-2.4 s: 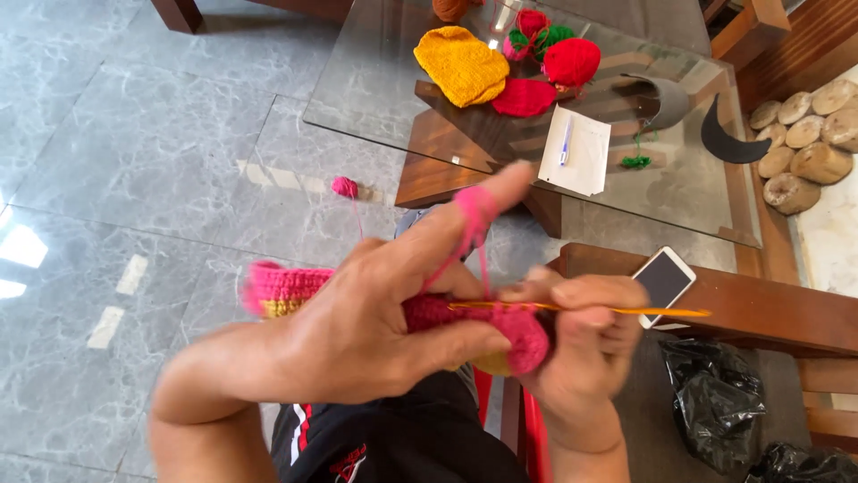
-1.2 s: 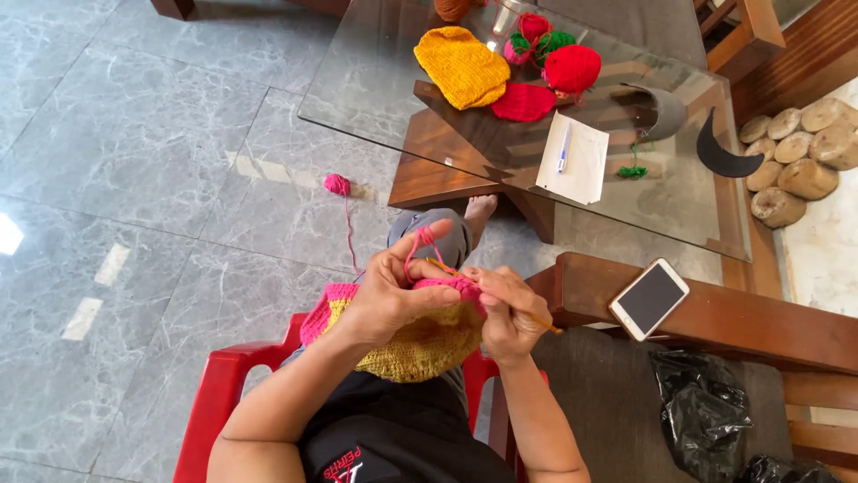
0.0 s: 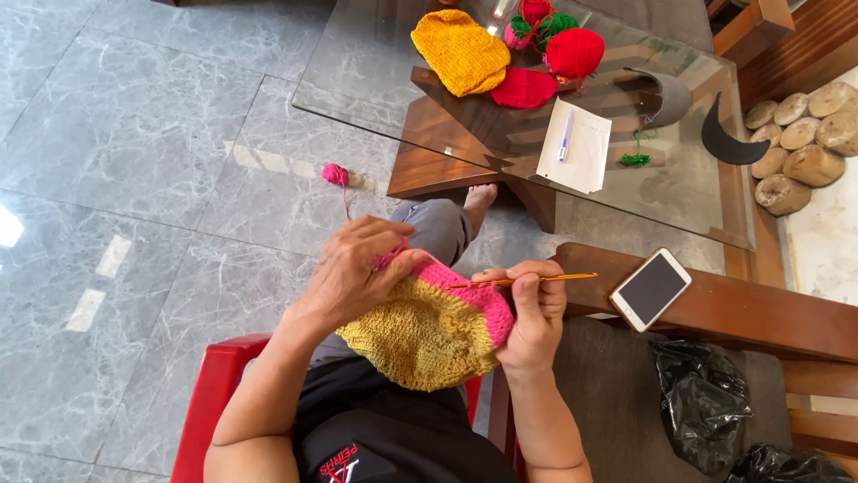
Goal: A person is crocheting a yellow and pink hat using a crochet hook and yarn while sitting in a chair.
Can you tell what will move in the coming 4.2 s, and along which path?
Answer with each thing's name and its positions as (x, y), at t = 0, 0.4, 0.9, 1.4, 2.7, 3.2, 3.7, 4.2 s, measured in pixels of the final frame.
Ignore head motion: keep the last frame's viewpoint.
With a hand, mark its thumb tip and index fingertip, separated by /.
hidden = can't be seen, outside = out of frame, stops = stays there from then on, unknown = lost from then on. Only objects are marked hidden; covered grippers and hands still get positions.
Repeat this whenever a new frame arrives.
yellow and pink crocheted hat: (426, 322) (428, 335) (435, 331) (433, 347) (425, 344) (425, 346) (422, 346) (430, 340)
orange crochet hook: (526, 280) (525, 293) (540, 307) (541, 319) (525, 347) (546, 359) (551, 322) (531, 312)
left hand: (426, 250)/(407, 258) (419, 272)/(432, 257) (400, 240)/(411, 227) (484, 312)/(408, 199) (459, 306)/(426, 198) (453, 306)/(458, 214) (448, 319)/(472, 243) (477, 314)/(466, 222)
right hand: (533, 275)/(517, 277) (531, 287)/(515, 291) (550, 303)/(533, 301) (532, 319)/(521, 305) (516, 342)/(510, 327) (540, 360)/(536, 344) (562, 327)/(541, 318) (514, 307)/(505, 300)

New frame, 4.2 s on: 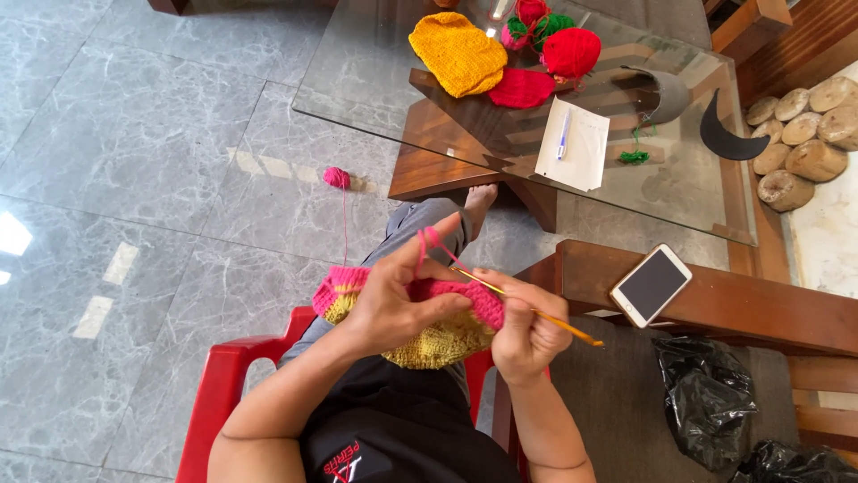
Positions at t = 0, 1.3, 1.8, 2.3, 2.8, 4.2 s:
orange crochet hook: (528, 306) (484, 342) (543, 330) (516, 298) (474, 290) (534, 294)
left hand: (475, 309)/(462, 218) (460, 298)/(456, 234) (453, 301)/(452, 287) (463, 294)/(435, 205) (459, 292)/(420, 200) (414, 278)/(432, 277)
right hand: (511, 301)/(503, 295) (462, 330)/(469, 319) (537, 329)/(524, 318) (506, 295)/(499, 288) (457, 289)/(461, 282) (543, 295)/(526, 294)

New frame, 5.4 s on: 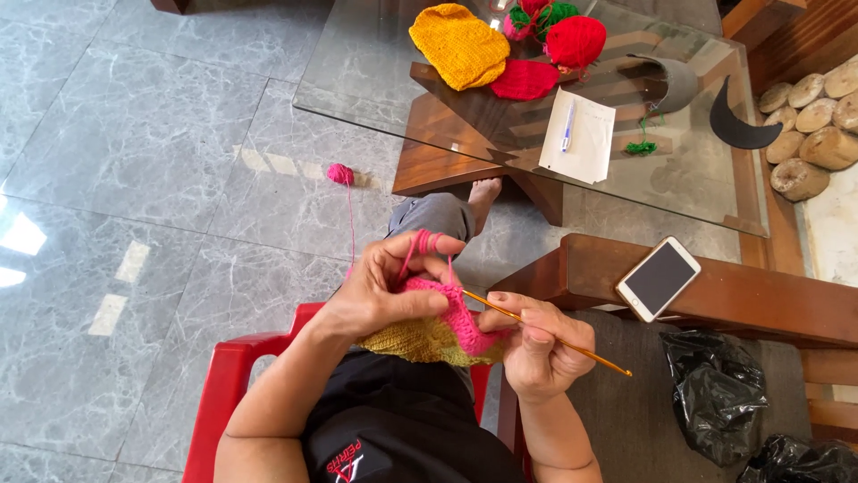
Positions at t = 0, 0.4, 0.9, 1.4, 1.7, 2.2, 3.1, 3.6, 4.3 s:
orange crochet hook: (546, 333) (539, 302) (547, 282) (555, 283) (533, 309) (537, 285) (525, 343) (523, 311) (535, 333)
left hand: (450, 304)/(459, 246) (447, 298)/(453, 249) (434, 263)/(432, 257) (406, 264)/(400, 291) (454, 313)/(398, 177) (456, 308)/(431, 194) (446, 296)/(426, 199) (469, 311)/(446, 211) (454, 307)/(444, 215)
right hand: (545, 336)/(531, 320) (543, 305)/(527, 300) (557, 276)/(537, 279) (569, 280)/(548, 284) (517, 299)/(512, 292) (557, 286)/(535, 282) (498, 341)/(493, 321) (518, 315)/(505, 297) (529, 332)/(515, 315)

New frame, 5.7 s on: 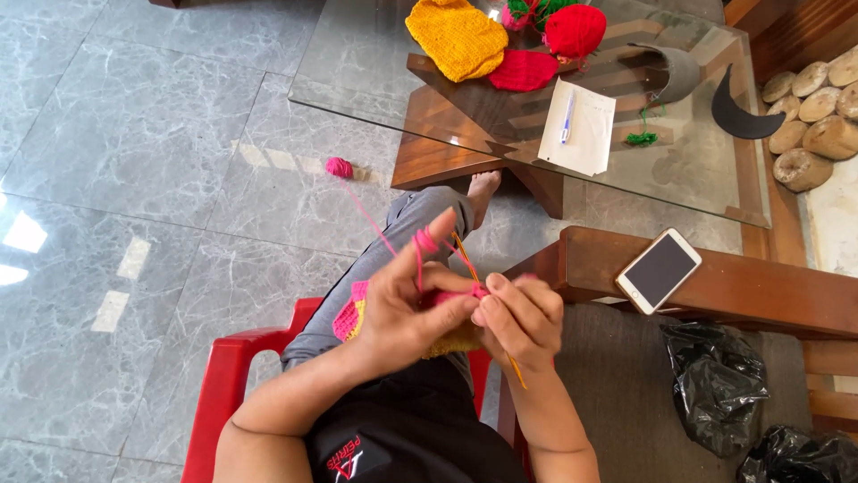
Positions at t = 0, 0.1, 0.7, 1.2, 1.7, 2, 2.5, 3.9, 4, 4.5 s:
orange crochet hook: (488, 306) (484, 300) (544, 323) (542, 301) (536, 273) (536, 271) (516, 304) (537, 290) (540, 281) (473, 321)
left hand: (475, 303)/(446, 215) (467, 299)/(448, 213) (441, 304)/(451, 263) (442, 299)/(447, 266) (436, 273)/(436, 269) (415, 286)/(416, 293) (467, 313)/(470, 235) (452, 302)/(458, 257) (452, 304)/(459, 258) (462, 289)/(453, 230)
right hand: (471, 307)/(478, 304) (469, 307)/(476, 298) (551, 329)/(535, 318) (552, 307)/(533, 298) (540, 266)/(525, 272) (539, 263)/(526, 269) (507, 304)/(499, 290) (546, 282)/(530, 285) (548, 276)/(528, 280) (463, 306)/(461, 306)

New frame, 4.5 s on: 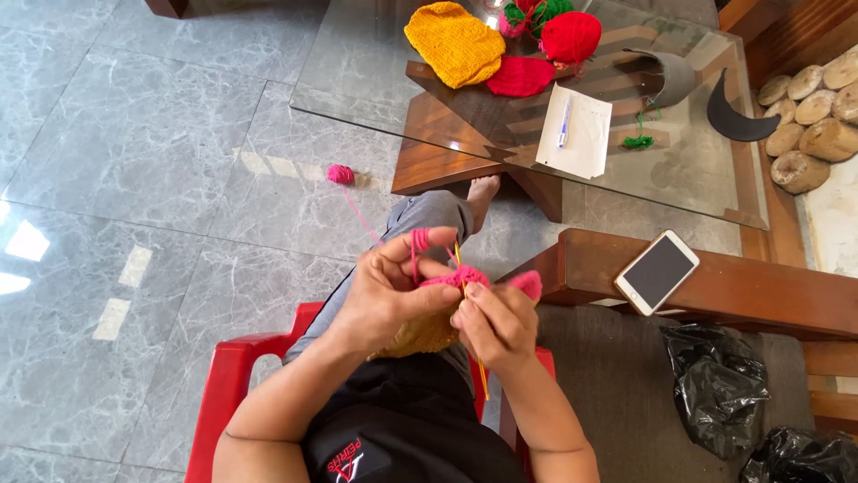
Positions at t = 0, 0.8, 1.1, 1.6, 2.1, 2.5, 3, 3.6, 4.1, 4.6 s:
yellow and pink crocheted hat: (432, 327) (433, 321) (433, 325) (434, 325) (428, 323) (437, 325) (430, 320) (450, 328) (440, 329) (433, 333)
orange crochet hook: (472, 322) (537, 316) (506, 291) (474, 292) (535, 315) (512, 278) (525, 270) (532, 292) (488, 311) (532, 343)
left hand: (460, 290)/(451, 233) (443, 278)/(447, 266) (471, 303)/(457, 222) (469, 294)/(441, 206) (449, 293)/(453, 236) (470, 298)/(469, 235) (424, 282)/(403, 282) (460, 343)/(422, 194) (478, 308)/(423, 204) (443, 311)/(438, 209)
right hand: (462, 308)/(460, 308) (526, 319)/(506, 300) (507, 294)/(498, 284) (463, 296)/(467, 290) (535, 318)/(524, 304) (514, 275)/(504, 275) (539, 264)/(524, 270) (530, 293)/(518, 292) (475, 312)/(480, 305) (524, 338)/(513, 323)

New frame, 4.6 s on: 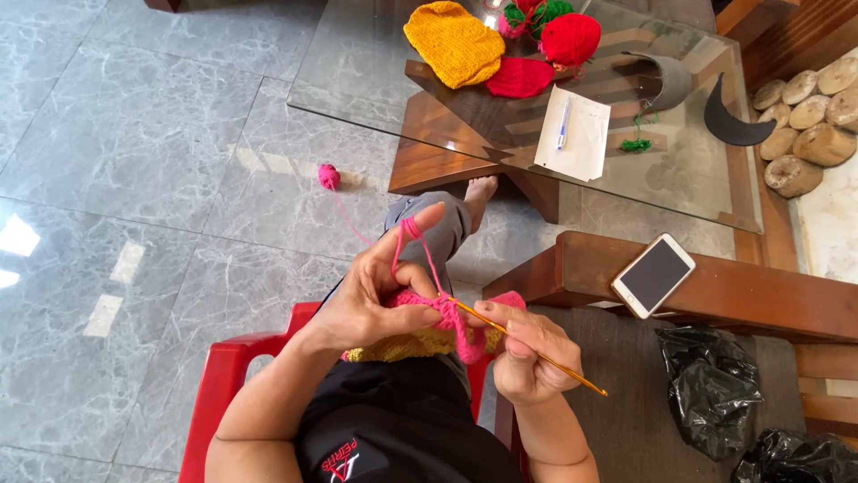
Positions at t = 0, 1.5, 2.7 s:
orange crochet hook: (528, 346) (523, 329) (542, 350)
left hand: (439, 314)/(435, 210) (466, 308)/(431, 211) (453, 320)/(468, 242)
right hand: (520, 341)/(510, 326) (521, 346)/(508, 321) (538, 351)/(532, 338)

